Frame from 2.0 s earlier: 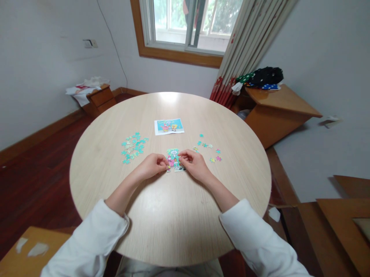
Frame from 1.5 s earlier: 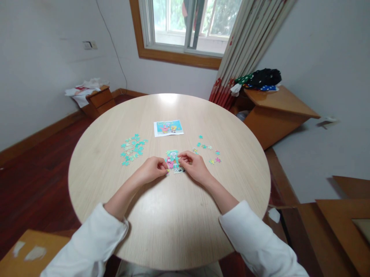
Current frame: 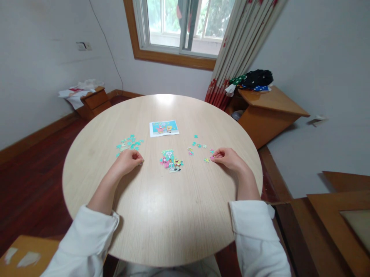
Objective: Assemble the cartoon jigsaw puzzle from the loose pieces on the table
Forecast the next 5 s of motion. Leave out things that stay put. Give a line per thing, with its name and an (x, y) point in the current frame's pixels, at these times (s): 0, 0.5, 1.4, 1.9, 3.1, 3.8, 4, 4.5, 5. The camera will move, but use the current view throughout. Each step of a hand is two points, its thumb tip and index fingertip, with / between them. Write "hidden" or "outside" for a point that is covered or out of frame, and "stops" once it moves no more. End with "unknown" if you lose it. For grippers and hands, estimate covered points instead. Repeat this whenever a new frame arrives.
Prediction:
pink puzzle piece: (212, 158) (202, 154) (171, 157) (163, 160) (163, 165) stops
left hand: (143, 160)/(141, 163) (142, 159)/(138, 162) (171, 162)/(171, 157) (164, 162)/(164, 160) (162, 168)/(160, 171) (161, 167)/(161, 171) (160, 167)/(160, 172) (160, 166)/(160, 168) (159, 167)/(160, 169)
right hand: (209, 160)/(214, 159) (201, 152)/(202, 151) (173, 158)/(174, 160) (173, 157)/(173, 159) (172, 168)/(164, 166) (170, 171)/(164, 168) stops

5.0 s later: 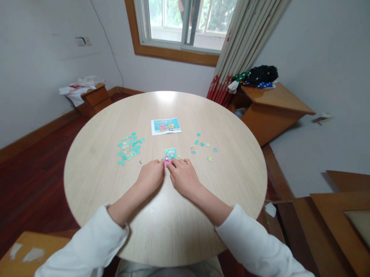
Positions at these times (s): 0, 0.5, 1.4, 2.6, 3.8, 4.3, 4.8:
right hand: (172, 171)/(168, 168) (171, 170)/(167, 167) (184, 163)/(178, 164) (182, 164)/(174, 163) (181, 164)/(175, 167) stops

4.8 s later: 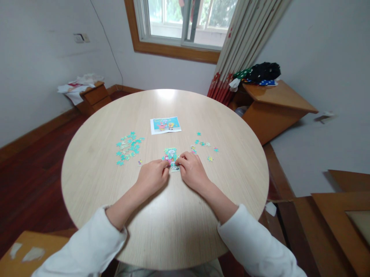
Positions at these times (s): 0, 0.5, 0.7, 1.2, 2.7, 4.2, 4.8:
yellow-green puzzle piece: (193, 147) (193, 147) (193, 147) (193, 147) (193, 147) (193, 147) (199, 151)
left hand: (165, 168)/(169, 169) (164, 166)/(168, 164) (164, 167)/(168, 164) (164, 167)/(167, 163) (163, 166)/(166, 165) (158, 160)/(166, 163) (158, 161)/(165, 164)
right hand: (181, 164)/(175, 166) (182, 163)/(174, 163) (182, 164)/(174, 163) (180, 162)/(174, 160) (187, 161)/(179, 161) (200, 149)/(195, 148) (206, 151)/(197, 151)

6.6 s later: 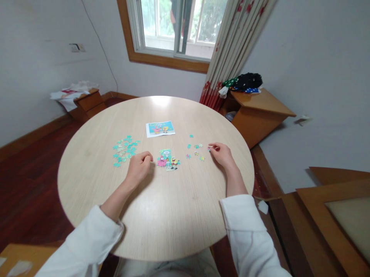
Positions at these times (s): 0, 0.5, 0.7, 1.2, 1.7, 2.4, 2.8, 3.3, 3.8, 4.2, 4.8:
yellow puzzle piece: (202, 158) (202, 158) (203, 158) (202, 158) (201, 157) (202, 158) (201, 159) (184, 155) (177, 155) (177, 158) (176, 158)
left hand: (149, 159)/(152, 164) (149, 159)/(151, 164) (148, 159)/(151, 165) (148, 159)/(150, 165) (148, 159)/(150, 164) (147, 159)/(148, 164) (148, 159)/(148, 164) (153, 161)/(154, 166) (170, 171)/(177, 164) (174, 173)/(178, 165) (174, 173)/(178, 165)
right hand: (209, 150)/(207, 148) (202, 160)/(203, 158) (202, 160)/(203, 159) (200, 160)/(202, 158) (201, 160)/(200, 158) (201, 158)/(205, 161) (200, 159)/(204, 158) (184, 154)/(185, 152) (177, 155)/(178, 155) stops

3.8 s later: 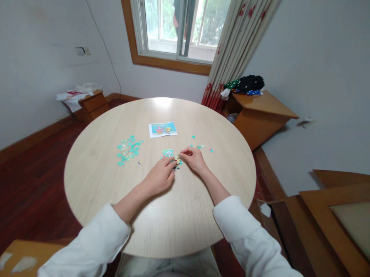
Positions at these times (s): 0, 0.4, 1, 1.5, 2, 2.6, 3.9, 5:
left hand: (172, 171)/(179, 163) (176, 173)/(180, 165) (176, 173)/(180, 165) (175, 173)/(179, 165) (173, 169)/(179, 165) (147, 151)/(148, 151) (145, 149)/(145, 150) (146, 150)/(145, 151)
right hand: (179, 155)/(180, 155) (179, 156)/(179, 157) (179, 156)/(180, 158) (179, 156)/(180, 158) (183, 151)/(185, 154) (205, 147)/(205, 141) (204, 147)/(207, 143) (202, 148)/(204, 141)

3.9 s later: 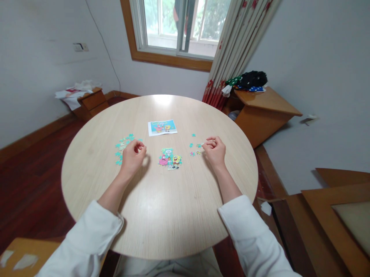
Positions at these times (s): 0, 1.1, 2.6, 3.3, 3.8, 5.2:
yellow-green puzzle piece: (199, 153) (199, 153) (197, 153) (176, 156) (168, 161) (138, 141)
left hand: (144, 148)/(143, 149) (144, 149)/(144, 149) (146, 149)/(145, 151) (168, 159)/(166, 158) (169, 162)/(168, 161) (139, 139)/(136, 138)
right hand: (205, 145)/(207, 141) (202, 147)/(204, 140) (196, 154)/(197, 152) (176, 159)/(174, 158) (167, 163)/(167, 163) (170, 168)/(166, 155)

